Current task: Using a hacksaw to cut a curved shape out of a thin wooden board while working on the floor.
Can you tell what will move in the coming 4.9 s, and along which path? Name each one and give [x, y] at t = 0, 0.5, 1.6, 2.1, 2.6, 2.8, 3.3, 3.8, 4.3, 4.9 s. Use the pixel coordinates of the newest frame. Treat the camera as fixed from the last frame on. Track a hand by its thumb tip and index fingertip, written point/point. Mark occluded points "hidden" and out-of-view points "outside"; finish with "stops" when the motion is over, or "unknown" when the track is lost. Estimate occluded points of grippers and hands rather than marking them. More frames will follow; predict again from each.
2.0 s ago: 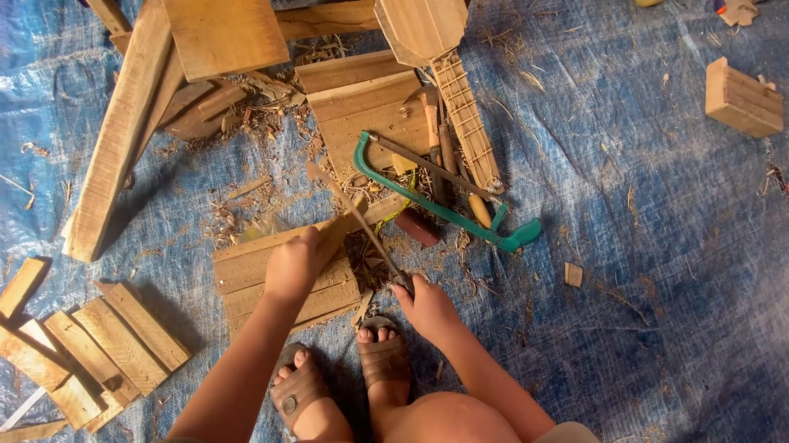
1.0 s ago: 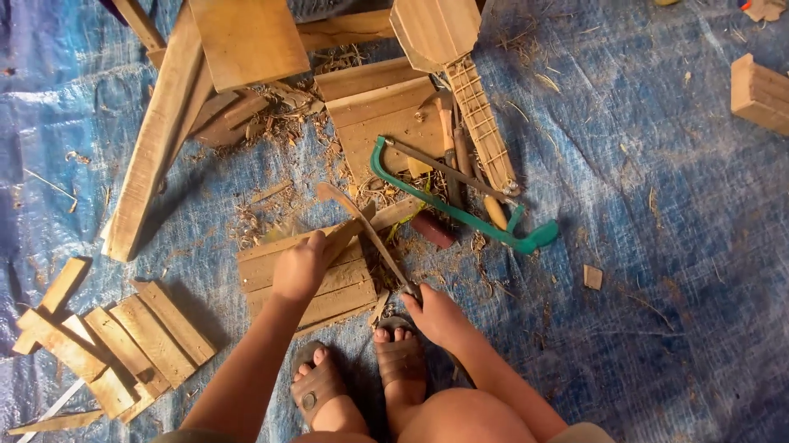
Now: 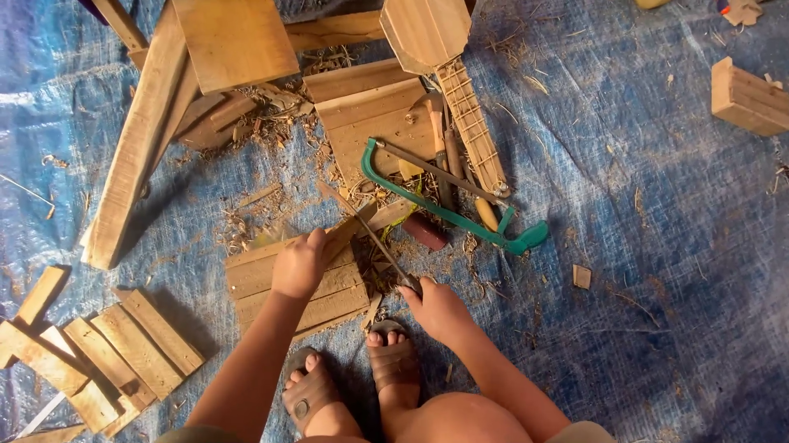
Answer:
long-handled hooked machete: [397, 268] [399, 274] [394, 278] [396, 275] [404, 265] [427, 247] [395, 274] [394, 279] [392, 275] [401, 267]
left hand: [336, 244]/[320, 246] [335, 242]/[320, 244] [333, 247]/[318, 249] [336, 242]/[321, 243] [325, 240]/[307, 239] [335, 242]/[316, 239] [337, 246]/[322, 247] [334, 249]/[319, 252] [330, 247]/[310, 248] [334, 234]/[311, 233]
right hand: [408, 289]/[424, 289] [405, 291]/[413, 300] [401, 301]/[420, 295] [405, 299]/[420, 297] [403, 287]/[412, 296] [428, 273]/[434, 286] [403, 301]/[423, 295] [400, 302]/[414, 303] [400, 298]/[413, 301] [406, 289]/[415, 290]

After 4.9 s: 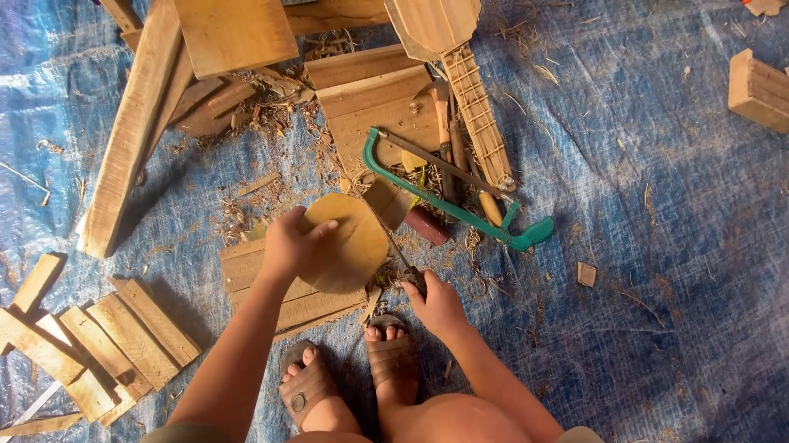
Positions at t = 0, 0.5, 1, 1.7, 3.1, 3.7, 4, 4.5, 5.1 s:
long-handled hooked machete: [404, 261] [401, 261] [386, 269] [390, 266] [393, 271] [395, 267] [396, 266] [427, 251] [414, 241]
thin rounded wooden cutout with a square neck: [346, 239] [320, 231] [320, 228] [319, 223] [336, 231] [338, 240] [338, 246] [332, 253] [329, 297]
left hand: [337, 226]/[314, 224] [315, 228]/[296, 225] [320, 234]/[300, 232] [317, 229]/[298, 228] [331, 231]/[315, 233] [336, 233]/[316, 231] [328, 231]/[303, 226] [320, 236]/[302, 236] [325, 279]/[316, 274]
right hand: [409, 283]/[418, 284] [406, 283]/[410, 293] [398, 307]/[404, 285] [408, 292]/[412, 315] [402, 307]/[408, 322] [409, 297]/[414, 314] [412, 297]/[414, 306] [422, 291]/[427, 290] [396, 271]/[405, 270]

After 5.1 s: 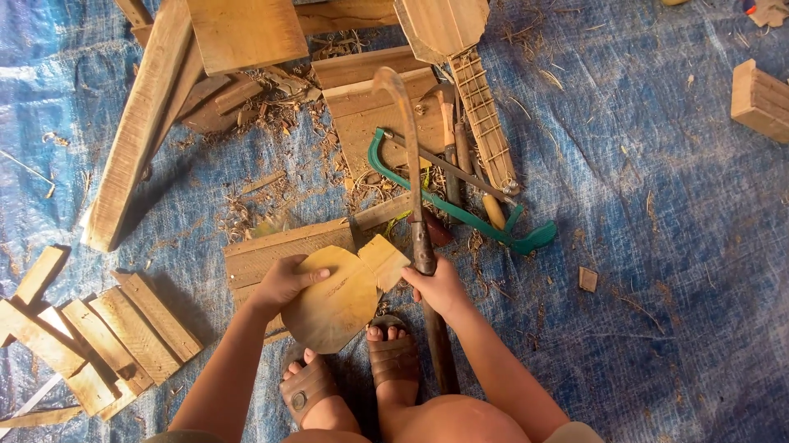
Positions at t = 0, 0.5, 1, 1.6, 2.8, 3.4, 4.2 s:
long-handled hooked machete: [422, 241] [433, 233] [438, 233] [397, 271] [404, 270] [396, 284] [394, 283]
thin rounded wooden cutout with a square neck: [337, 295] [361, 286] [338, 250] [333, 238] [335, 238] [343, 246] [336, 246]
left hand: [332, 277]/[323, 272] [369, 358]/[357, 268] [324, 276]/[329, 261] [327, 250]/[314, 252] [331, 246]/[314, 247] [335, 256]/[325, 253] [338, 252]/[320, 255]
right hand: [403, 270]/[412, 270] [414, 260]/[424, 258] [429, 254]/[432, 270] [409, 297]/[421, 310] [407, 295]/[415, 296] [399, 305]/[422, 304] [403, 303]/[402, 321]

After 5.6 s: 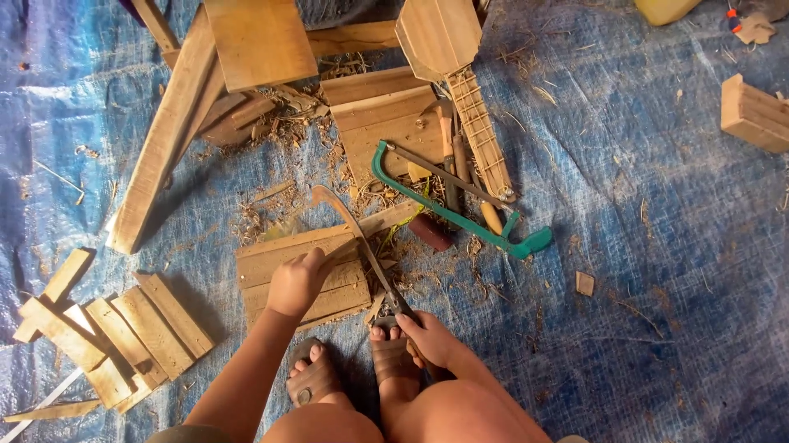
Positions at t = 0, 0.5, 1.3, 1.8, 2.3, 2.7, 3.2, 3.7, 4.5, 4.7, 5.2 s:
long-handled hooked machete: [391, 293] [437, 252] [402, 280] [432, 258] [417, 297] [413, 289] [400, 297] [416, 282] [406, 288] [410, 278] [400, 292]
thin rounded wooden cutout with a square neck: [334, 257] [342, 252] [346, 246] [354, 250] [353, 247] [343, 247] [342, 255] [343, 245] stops
left hand: [329, 260]/[314, 265] [337, 257]/[321, 264] [342, 250]/[323, 258] [350, 257]/[332, 259] [344, 249]/[330, 254] [343, 251]/[330, 252] [349, 257]/[322, 262] [337, 250]/[327, 256] [343, 249]/[332, 255] stops
right hand: [400, 316]/[399, 337] [432, 294]/[432, 283] [408, 313]/[422, 321] [431, 286]/[422, 293] [424, 326]/[430, 339] [420, 324]/[427, 335] [408, 329]/[422, 338] [422, 316]/[424, 324] [406, 313]/[416, 325] [414, 307]/[415, 314] [405, 318]/[412, 327]

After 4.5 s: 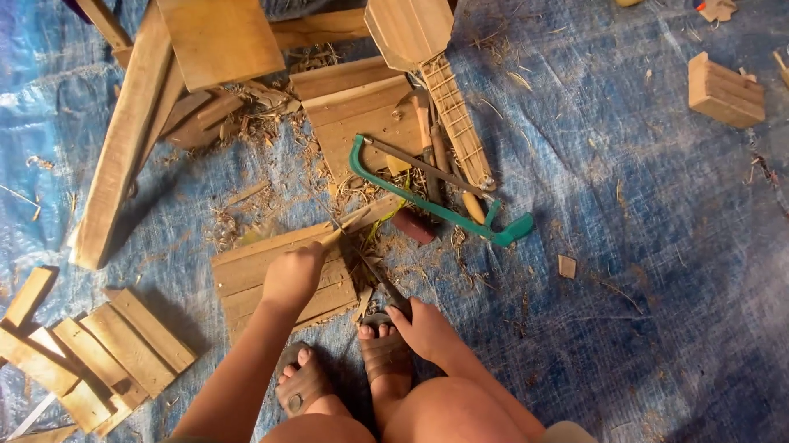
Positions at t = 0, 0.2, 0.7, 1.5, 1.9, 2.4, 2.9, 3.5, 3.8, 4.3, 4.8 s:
long-handled hooked machete: [390, 288] [393, 278] [383, 292] [388, 293] [421, 260] [391, 291] [390, 294] [407, 271] [392, 286] [387, 288] [404, 275]
thin rounded wooden cutout with a square neck: [328, 241] [327, 241] [326, 244] [328, 255] [334, 250] [334, 254] [328, 257] [334, 250] [333, 249] [325, 247] [331, 248]
right hand: [391, 313]/[402, 324] [398, 307]/[400, 313] [390, 318]/[398, 326] [397, 323]/[403, 337] [421, 302]/[425, 292] [399, 325]/[408, 336] [398, 325]/[402, 338] [409, 299]/[421, 303] [399, 318]/[416, 331] [395, 321]/[403, 333] [405, 301]/[417, 309]

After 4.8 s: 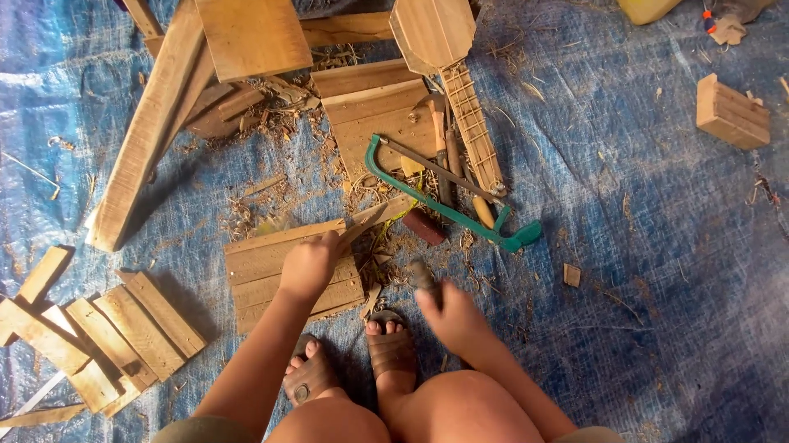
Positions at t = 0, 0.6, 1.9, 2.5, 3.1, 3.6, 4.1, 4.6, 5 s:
long-handled hooked machete: [418, 267] [404, 288] [405, 287] [415, 275] [404, 286] [400, 272] [401, 269] [399, 275] [396, 276]
left hand: [341, 246]/[331, 247] [344, 248]/[327, 251] [344, 263]/[346, 252] [345, 249]/[333, 249] [349, 248]/[339, 247] [337, 238]/[322, 242] [343, 242]/[333, 241] stops
right hand: [419, 293]/[429, 301] [411, 316]/[413, 327] [413, 315]/[417, 330] [417, 302]/[417, 314] [411, 310]/[420, 323] [406, 299]/[413, 314] [411, 289]/[421, 308] [402, 299]/[424, 295] [397, 297]/[418, 293]

